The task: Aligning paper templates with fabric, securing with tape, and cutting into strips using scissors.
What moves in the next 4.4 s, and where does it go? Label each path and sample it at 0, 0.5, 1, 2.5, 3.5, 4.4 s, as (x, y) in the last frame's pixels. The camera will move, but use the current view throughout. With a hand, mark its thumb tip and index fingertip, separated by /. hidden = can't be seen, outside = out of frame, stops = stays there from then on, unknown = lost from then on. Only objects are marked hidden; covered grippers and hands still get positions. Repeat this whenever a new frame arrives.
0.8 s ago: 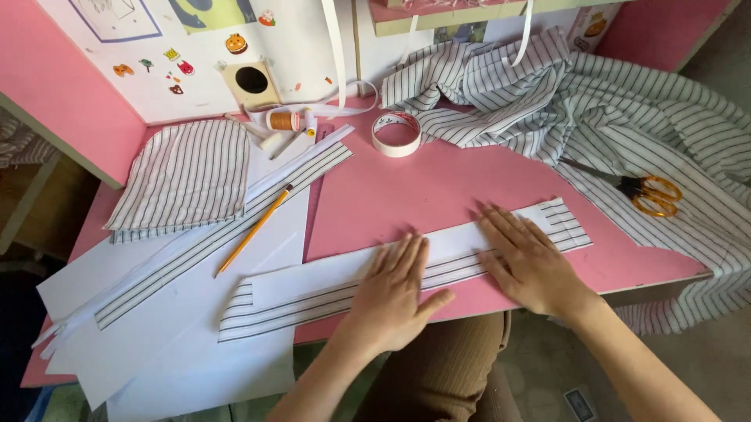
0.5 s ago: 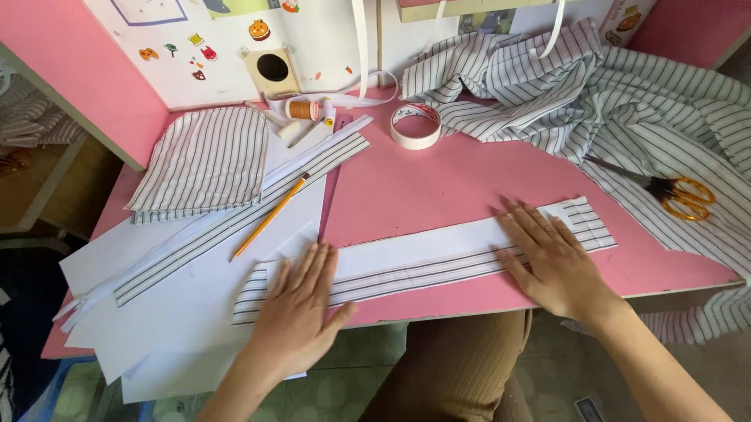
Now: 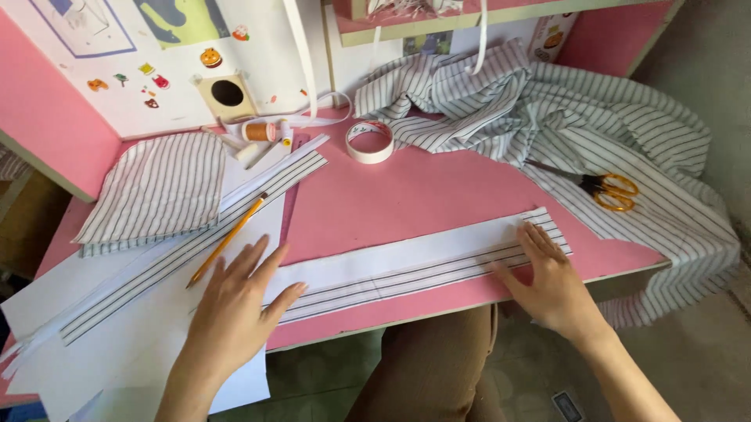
striped fabric strip with white paper template: (387, 271) (382, 280) (395, 277) (394, 280) (388, 277) (404, 265)
left hand: (301, 293)/(286, 248) (533, 250)/(520, 208) (545, 210)/(552, 198) (547, 218)/(553, 205) (532, 207)/(535, 197) (362, 171)/(371, 174)
right hand: (494, 268)/(520, 227) (525, 244)/(538, 210) (547, 221)/(544, 213) (553, 224)/(552, 217) (540, 209)/(538, 200) (544, 206)/(545, 208)

